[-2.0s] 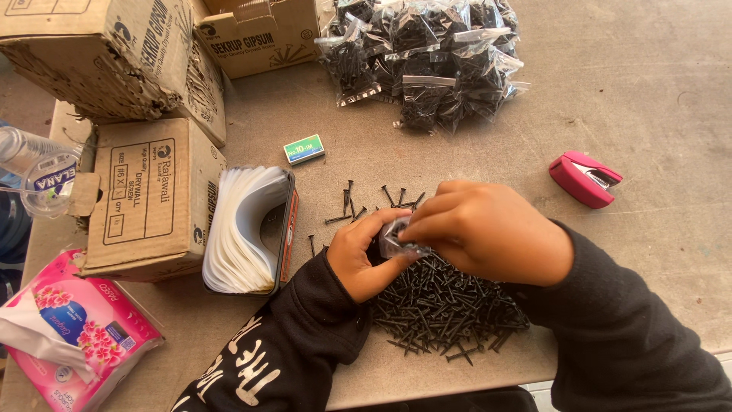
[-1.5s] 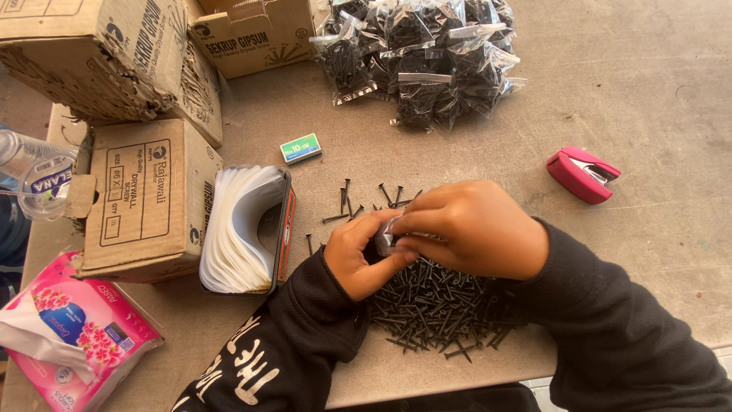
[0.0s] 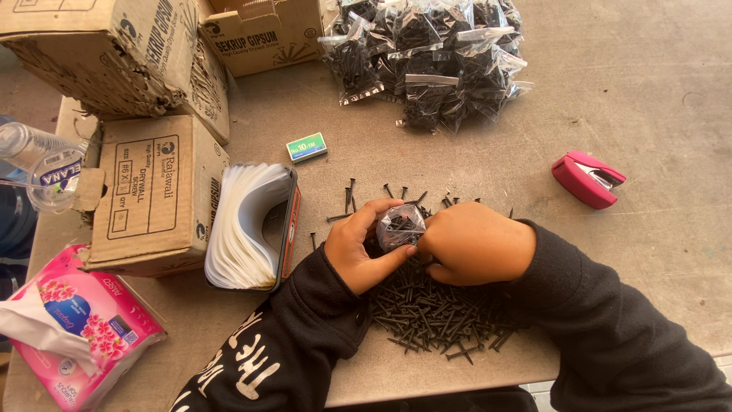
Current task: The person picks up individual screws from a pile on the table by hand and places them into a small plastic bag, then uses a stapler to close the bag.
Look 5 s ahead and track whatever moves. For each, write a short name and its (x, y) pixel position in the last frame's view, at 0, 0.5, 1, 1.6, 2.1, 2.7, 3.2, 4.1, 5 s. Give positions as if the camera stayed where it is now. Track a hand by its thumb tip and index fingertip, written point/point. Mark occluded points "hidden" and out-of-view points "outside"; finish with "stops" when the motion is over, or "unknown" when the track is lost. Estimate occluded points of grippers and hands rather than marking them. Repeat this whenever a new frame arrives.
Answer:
left hand: (414, 250)/(401, 204) (413, 248)/(403, 206) (411, 241)/(400, 206) (410, 242)/(401, 202) (414, 249)/(401, 204) (417, 251)/(404, 209) (418, 250)/(404, 204) (416, 251)/(394, 207) (402, 253)/(405, 252)
right hand: (437, 268)/(440, 260) (438, 263)/(442, 255) (434, 273)/(436, 262) (434, 273)/(435, 267) (431, 254)/(427, 254) (407, 240)/(398, 238) (424, 215)/(420, 215) (439, 227)/(444, 221) (452, 223)/(447, 223)

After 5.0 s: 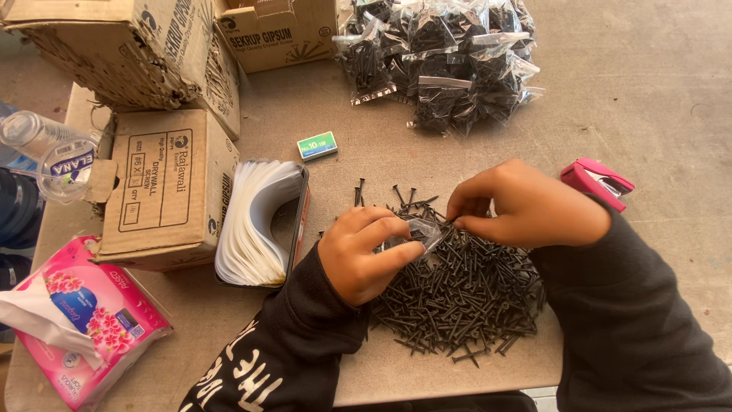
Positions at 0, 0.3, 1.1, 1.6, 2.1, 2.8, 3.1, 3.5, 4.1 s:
black screw: (447, 225) (437, 201) hidden hidden hidden hidden hidden hidden hidden
right hand: (462, 222)/(457, 222) (449, 206)/(445, 200) (437, 230)/(441, 224) (452, 244)/(457, 239) (451, 219)/(449, 207) (445, 211)/(446, 203) (446, 219)/(445, 210) (440, 216)/(437, 199) (441, 201)/(441, 200)

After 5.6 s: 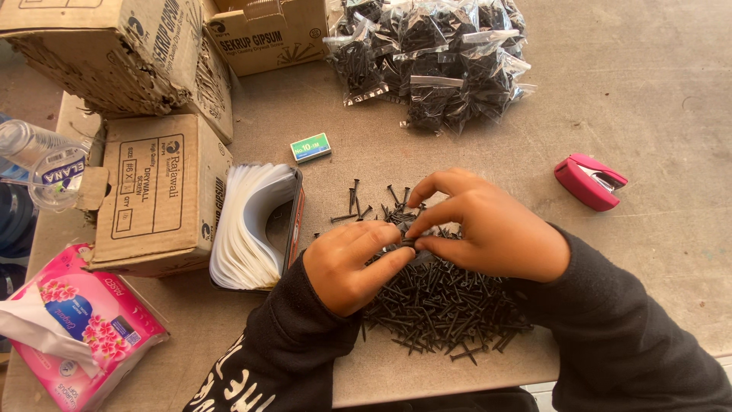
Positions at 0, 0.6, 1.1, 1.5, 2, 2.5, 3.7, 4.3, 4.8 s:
small clear plastic bag of screws: (405, 240) (412, 244) (413, 246) (410, 246) (409, 247) (415, 260) (414, 244) (394, 233) (414, 246)
black screw: hidden hidden (441, 211) (419, 233) hidden hidden hidden hidden hidden
left hand: (398, 252)/(407, 253) (396, 257)/(398, 249) (399, 257)/(398, 253) (399, 255)/(398, 253) (391, 255)/(402, 259) (421, 275)/(406, 213) (421, 261)/(408, 233) (403, 233)/(391, 217) (424, 258)/(413, 232)
right hand: (419, 243)/(415, 241) (430, 218)/(418, 195) (444, 215)/(436, 206) (425, 234)/(418, 228) (422, 248)/(419, 241) (423, 246)/(416, 241) (438, 230)/(456, 206) (420, 247)/(427, 213) (436, 198)/(418, 206)

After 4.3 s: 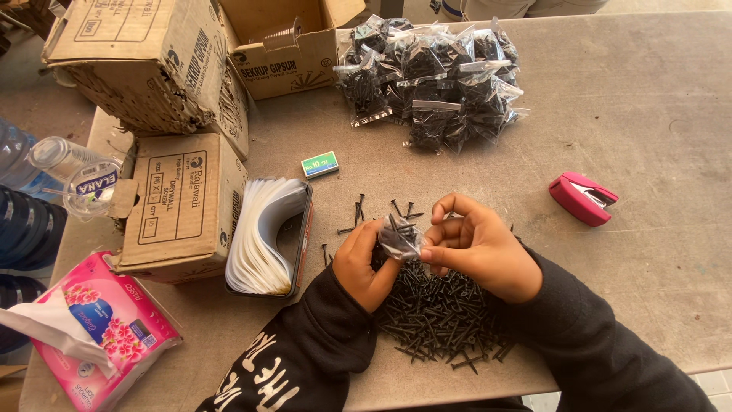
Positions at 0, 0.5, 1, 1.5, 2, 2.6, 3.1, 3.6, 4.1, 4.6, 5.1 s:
small clear plastic bag of screws: (398, 243) (416, 255) (428, 281) (426, 261) (420, 236) (412, 240) (429, 246) (436, 236) (444, 254) (452, 245) (459, 256)
left hand: (406, 243)/(395, 228) (426, 266)/(415, 242) (425, 293)/(409, 261) (425, 285)/(407, 260) (420, 267)/(396, 247) (419, 266)/(399, 231) (429, 248)/(425, 246) (424, 241)/(420, 237) (433, 250)/(427, 249) (439, 261)/(439, 254) (446, 275)/(457, 268)
right hand: (422, 256)/(428, 224) (436, 211)/(420, 219) (431, 264)/(416, 254) (437, 227)/(434, 228) (451, 211)/(444, 200) (451, 240)/(444, 246) (451, 242)/(447, 228) (473, 232)/(467, 239) (480, 248)/(480, 255) (480, 237)/(467, 236) (480, 245)/(473, 247)

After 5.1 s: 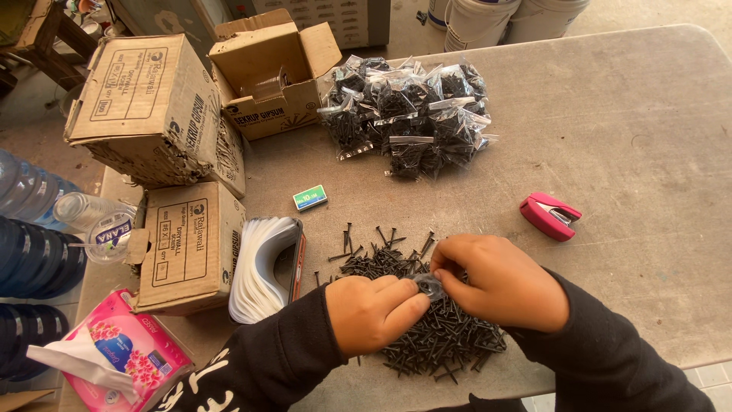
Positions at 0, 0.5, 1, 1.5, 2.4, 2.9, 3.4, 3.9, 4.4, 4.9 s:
small clear plastic bag of screws: (427, 287) (415, 294) (412, 303) (404, 304) (421, 318) (418, 285) (429, 275) (426, 283) (421, 277) (419, 271)
left hand: (414, 306)/(423, 299) (410, 305)/(428, 307) (408, 303)/(410, 301) (400, 289)/(386, 288) (403, 320)/(390, 316) (405, 298)/(393, 283) (416, 293)/(403, 296) (406, 269)/(387, 282) (411, 256)/(407, 251) (433, 272)/(427, 235)
right hand: (446, 275)/(441, 276) (428, 296)/(426, 278) (436, 292)/(430, 286) (419, 308)/(422, 302) (441, 327)/(445, 319) (440, 278)/(446, 277) (468, 271)/(467, 274) (461, 286)/(467, 289) (451, 276)/(452, 274) (431, 273)/(446, 253)

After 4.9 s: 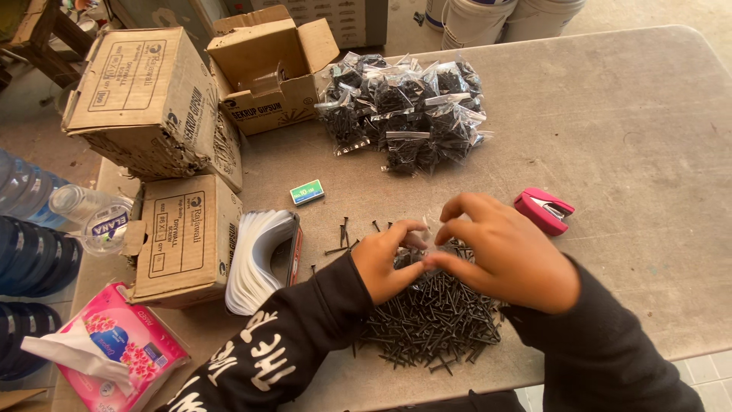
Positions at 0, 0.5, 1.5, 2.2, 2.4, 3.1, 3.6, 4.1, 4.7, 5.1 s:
small clear plastic bag of screws: (416, 263) (420, 260) (428, 268) (417, 271) (428, 273) (423, 266) (424, 261) (419, 258) (417, 262) (422, 249)
left hand: (431, 264)/(425, 229) (432, 269)/(418, 238) (410, 262)/(426, 256) (392, 249)/(388, 262) (394, 249)/(392, 263) (409, 257)/(411, 257) (402, 247)/(396, 251) (397, 241)/(390, 241) (408, 241)/(406, 240) (400, 238)/(401, 239)
right hand: (429, 265)/(443, 245) (445, 238)/(444, 236) (449, 265)/(447, 256) (456, 261)/(440, 268) (465, 263)/(445, 265) (449, 254)/(460, 247) (447, 243)/(463, 234) (446, 243)/(465, 223) (428, 258)/(428, 239) (432, 245)/(433, 245)

